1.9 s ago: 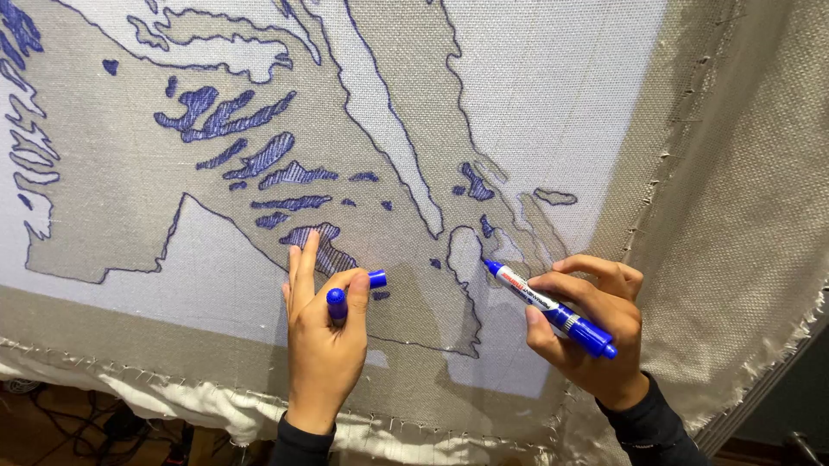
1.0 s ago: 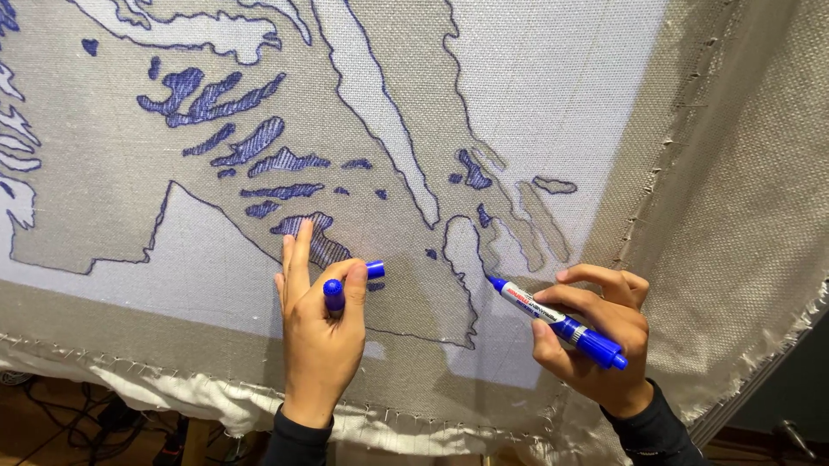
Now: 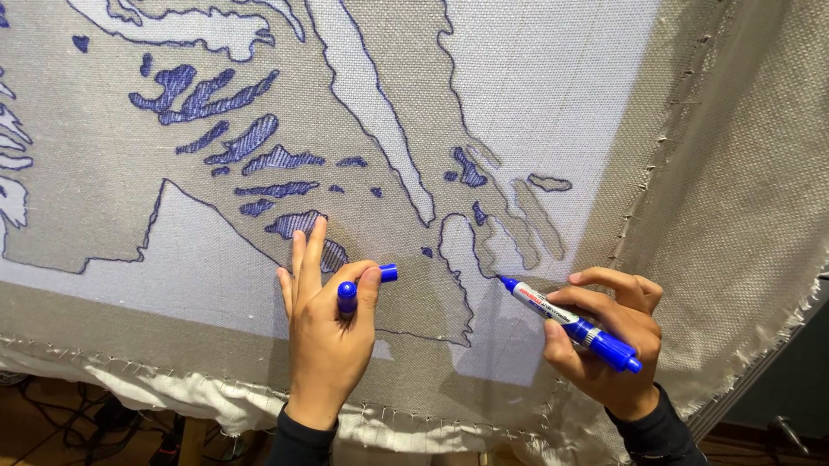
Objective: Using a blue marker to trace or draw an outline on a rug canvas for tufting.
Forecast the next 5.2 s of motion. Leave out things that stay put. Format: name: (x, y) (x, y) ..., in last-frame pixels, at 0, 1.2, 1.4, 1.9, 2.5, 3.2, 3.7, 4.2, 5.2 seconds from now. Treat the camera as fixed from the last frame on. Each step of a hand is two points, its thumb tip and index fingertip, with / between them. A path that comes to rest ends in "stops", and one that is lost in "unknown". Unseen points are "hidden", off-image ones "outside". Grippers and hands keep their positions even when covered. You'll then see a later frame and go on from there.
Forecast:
uncapped blue marker: (569, 322) (569, 311) (566, 308) (555, 295) (562, 287) (567, 273) (580, 279) (594, 288) (597, 301)
right hand: (544, 323)/(556, 297) (545, 312)/(558, 284) (542, 310)/(556, 283) (531, 298)/(545, 269) (538, 290)/(554, 262) (537, 277)/(558, 248) (553, 282)/(567, 254) (567, 291)/(582, 261) (570, 305)/(584, 275)

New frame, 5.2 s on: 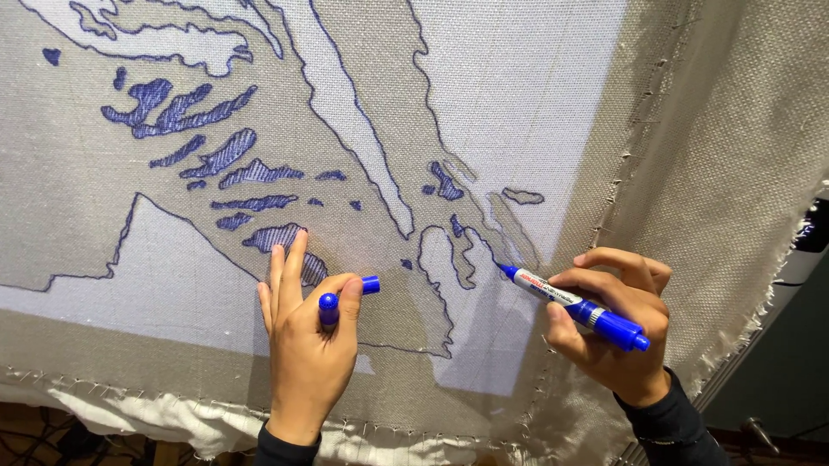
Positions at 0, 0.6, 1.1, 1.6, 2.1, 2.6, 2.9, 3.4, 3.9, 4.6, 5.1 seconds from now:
uncapped blue marker: (573, 306) (579, 321) (589, 320) (587, 311) (581, 302) (578, 290) (574, 286) (561, 283) (553, 269) (538, 255) (528, 249)
right hand: (548, 310)/(559, 281) (552, 325)/(564, 299) (565, 323)/(578, 294) (565, 315)/(577, 286) (557, 305)/(571, 277) (554, 292)/(568, 266) (549, 290)/(565, 262) (532, 287)/(550, 260) (528, 275)/(544, 245) (512, 266)/(529, 231) (500, 260)/(518, 225)

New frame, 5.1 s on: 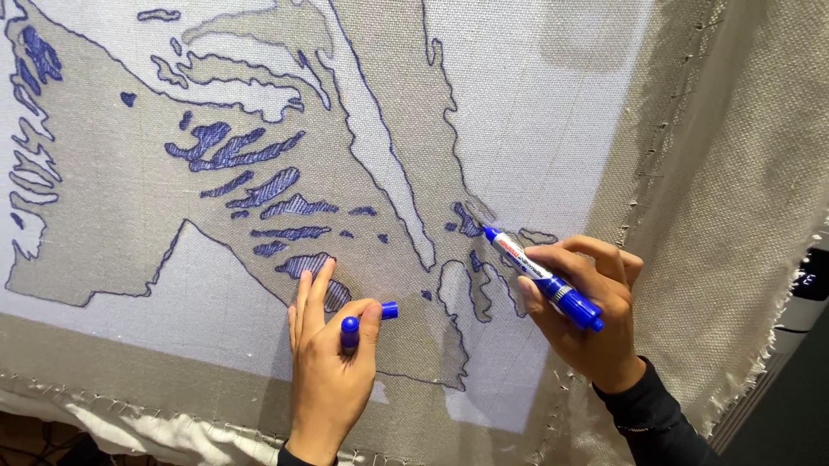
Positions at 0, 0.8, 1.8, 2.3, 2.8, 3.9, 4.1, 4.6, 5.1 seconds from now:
uncapped blue marker: (541, 276) (529, 256) (557, 243) (562, 251) (571, 251) (550, 229) (545, 224) (573, 201) (627, 297)
right hand: (515, 285)/(533, 253) (506, 265)/(519, 235) (530, 255)/(540, 228) (534, 263)/(545, 233) (543, 262)/(554, 236) (526, 239)/(533, 213) (519, 238)/(528, 213) (547, 214)/(558, 182) (599, 297)/(622, 266)

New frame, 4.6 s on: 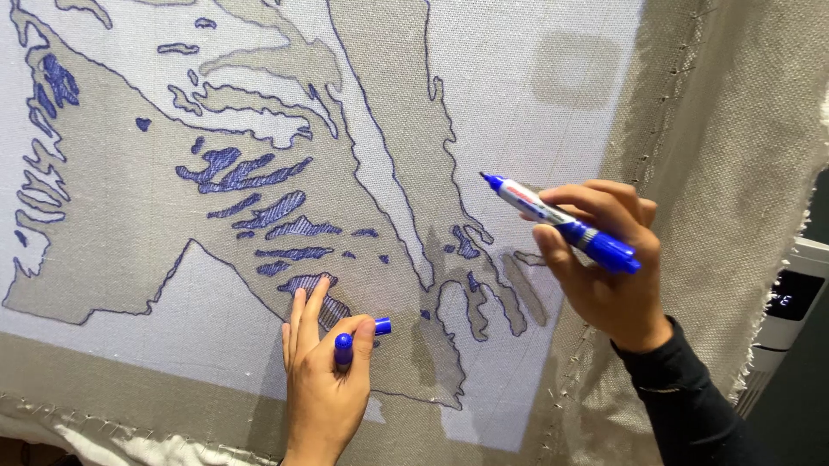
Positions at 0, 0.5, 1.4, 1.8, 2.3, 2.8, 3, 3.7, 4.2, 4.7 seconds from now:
uncapped blue marker: (560, 221) (613, 313) (559, 318) (549, 313) (561, 328) (583, 333) (572, 330) (594, 347) (589, 348) (596, 358)
right hand: (536, 233)/(546, 204) (586, 313)/(607, 283) (536, 322)/(550, 291) (524, 318)/(537, 286) (535, 330)/(546, 300) (558, 334)/(564, 303) (549, 333)/(554, 300) (571, 348)/(576, 319) (570, 349)/(571, 320) (576, 359)/(576, 330)

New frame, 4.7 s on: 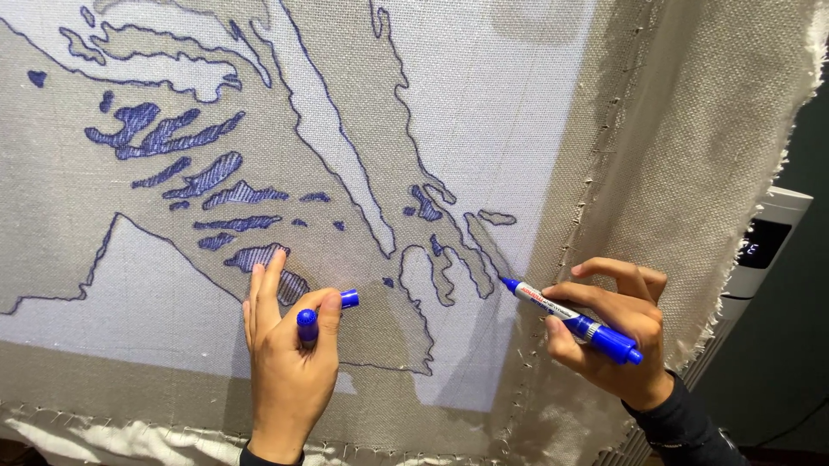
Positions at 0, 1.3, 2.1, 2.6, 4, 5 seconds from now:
uncapped blue marker: (570, 318) (582, 318) (569, 300) (560, 290) (614, 260) (541, 120)
capped blue marker with loose cap: (321, 316) (321, 317) (320, 317) (320, 319) (320, 317) (346, 291)
left hand: (339, 304)/(336, 298) (338, 305)/(337, 300) (336, 304)/(334, 298) (336, 306)/(334, 299) (338, 304)/(333, 296) (349, 271)/(350, 270)
right hand: (550, 320)/(550, 292) (559, 320)/(562, 291) (546, 302)/(552, 272) (534, 291)/(541, 263) (596, 261)/(610, 227) (524, 129)/(533, 87)

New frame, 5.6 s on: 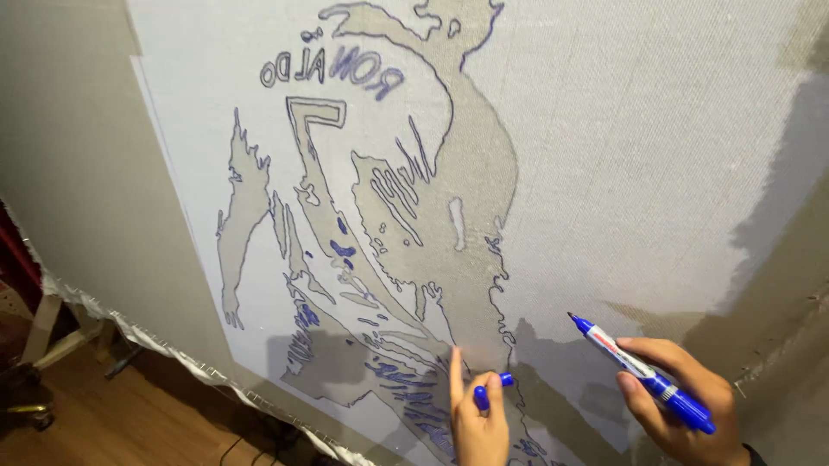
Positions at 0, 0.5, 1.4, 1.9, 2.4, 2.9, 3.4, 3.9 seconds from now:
uncapped blue marker: (641, 373) (690, 334) (697, 412) (566, 393) (540, 390) (538, 396) (612, 438) (568, 418)
capped blue marker with loose cap: (490, 391) (375, 412) (388, 430) (368, 436) (397, 404) (404, 398) (379, 395) (402, 402)
left hand: (492, 377)/(494, 375) (379, 401)/(385, 395) (394, 420)/(397, 412) (376, 424)/(382, 420) (407, 395)/(409, 389) (412, 389)/(417, 384) (390, 385)/(391, 382) (412, 391)/(417, 385)
right hand: (622, 376)/(630, 341) (670, 334)/(679, 303) (686, 407)/(683, 390) (551, 396)/(556, 370) (526, 387)/(529, 368) (525, 396)/(529, 376) (583, 421)/(601, 395) (544, 402)/(549, 386)

